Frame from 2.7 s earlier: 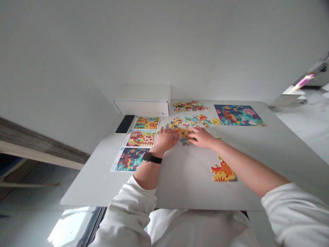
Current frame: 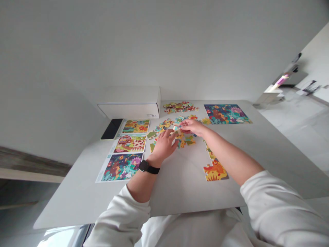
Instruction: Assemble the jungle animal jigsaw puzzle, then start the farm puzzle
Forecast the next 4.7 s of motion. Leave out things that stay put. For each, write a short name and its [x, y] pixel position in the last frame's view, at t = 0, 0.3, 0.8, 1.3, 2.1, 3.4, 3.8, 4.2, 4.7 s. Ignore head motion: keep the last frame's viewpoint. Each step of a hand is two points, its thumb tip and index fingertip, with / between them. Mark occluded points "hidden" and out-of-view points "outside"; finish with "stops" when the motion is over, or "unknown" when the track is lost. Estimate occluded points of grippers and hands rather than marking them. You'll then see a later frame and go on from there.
teal and green edge piece: [176, 128] [181, 119] [182, 117] [201, 124] [202, 132] [200, 138] stops
left hand: [177, 141]/[179, 135] [176, 143]/[178, 138] [174, 142]/[176, 137] [186, 137]/[189, 131] [189, 142]/[193, 138] [198, 151]/[202, 143] stops
right hand: [180, 128]/[180, 126] [185, 120]/[184, 117] [183, 122]/[181, 115] [206, 131]/[202, 120] [207, 138]/[204, 127] [204, 141]/[201, 137] stops

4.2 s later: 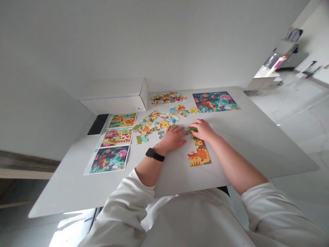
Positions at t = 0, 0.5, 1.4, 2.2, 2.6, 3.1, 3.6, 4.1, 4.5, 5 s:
left hand: [185, 140]/[188, 133] [185, 141]/[189, 133] [155, 131]/[153, 124] [167, 137]/[166, 128] [169, 138]/[170, 130] [167, 137]/[168, 132] [165, 131]/[166, 126] [171, 122]/[170, 116] [176, 124]/[173, 114] [176, 121]/[173, 117]
right hand: [190, 131]/[188, 128] [189, 132]/[186, 127] [189, 132]/[187, 127] [188, 146]/[185, 129] [191, 156]/[186, 131] [195, 155]/[188, 132] [191, 132]/[189, 124] [195, 125]/[192, 117] stops

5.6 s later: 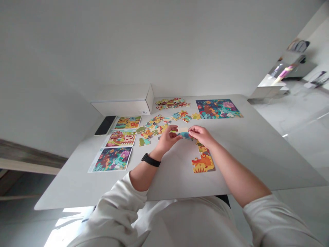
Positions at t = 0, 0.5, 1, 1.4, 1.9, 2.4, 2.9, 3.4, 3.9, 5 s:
left hand: [183, 136]/[177, 129] [180, 140]/[181, 129] [176, 139]/[175, 132] [182, 142]/[185, 132] [179, 140]/[183, 135] [181, 140]/[185, 138] [181, 140]/[186, 138] [184, 144]/[188, 139] [185, 145]/[188, 139] [141, 130]/[144, 121]
right hand: [187, 133]/[188, 133] [188, 134]/[188, 134] [191, 130]/[191, 131] [189, 133]/[188, 133] [193, 132]/[191, 131] [192, 135]/[189, 135] [192, 135]/[189, 135] [192, 135]/[189, 135] [192, 136]/[188, 135] [191, 138]/[188, 137]

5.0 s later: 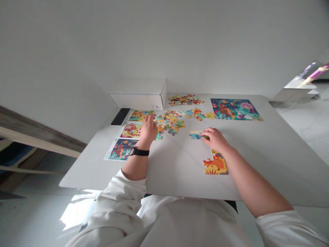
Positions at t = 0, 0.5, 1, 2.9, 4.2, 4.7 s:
cream, teal and red edge piece: [182, 114] [182, 114] [182, 114] hidden [197, 133] [191, 131]
left hand: [154, 124]/[156, 116] [158, 126]/[159, 119] [167, 128]/[167, 124] unknown
right hand: [203, 137]/[199, 136] [203, 138]/[199, 136] [202, 138]/[199, 136] [204, 131]/[200, 130] [199, 132]/[202, 135] [202, 131]/[201, 130]

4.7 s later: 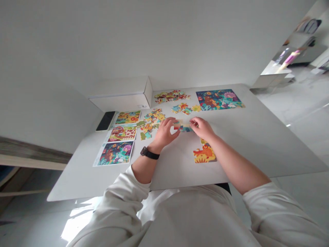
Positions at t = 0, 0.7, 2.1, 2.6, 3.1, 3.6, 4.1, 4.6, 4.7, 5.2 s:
left hand: [179, 131]/[179, 123] [177, 134]/[178, 130] [178, 134]/[181, 133] [180, 137]/[184, 134] [181, 136]/[184, 132] [180, 133]/[184, 129] [179, 129]/[181, 128] [144, 125]/[143, 123] [143, 130]/[142, 127] [144, 126]/[144, 122]
right hand: [190, 125]/[189, 124] [190, 128]/[187, 129] [202, 129]/[198, 125] [204, 132]/[200, 127] [201, 126]/[199, 124] [198, 126]/[196, 126] stops

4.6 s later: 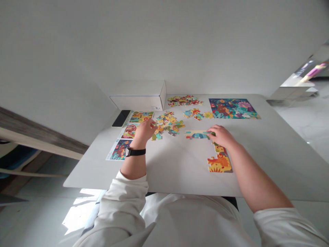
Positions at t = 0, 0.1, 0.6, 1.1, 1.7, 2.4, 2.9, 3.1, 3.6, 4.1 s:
left hand: [156, 126]/[156, 123] [154, 131]/[154, 128] [156, 126]/[156, 123] [161, 126]/[162, 123] [172, 133]/[177, 130] [163, 129]/[170, 123] [162, 127]/[162, 123] [166, 129]/[167, 125] stops

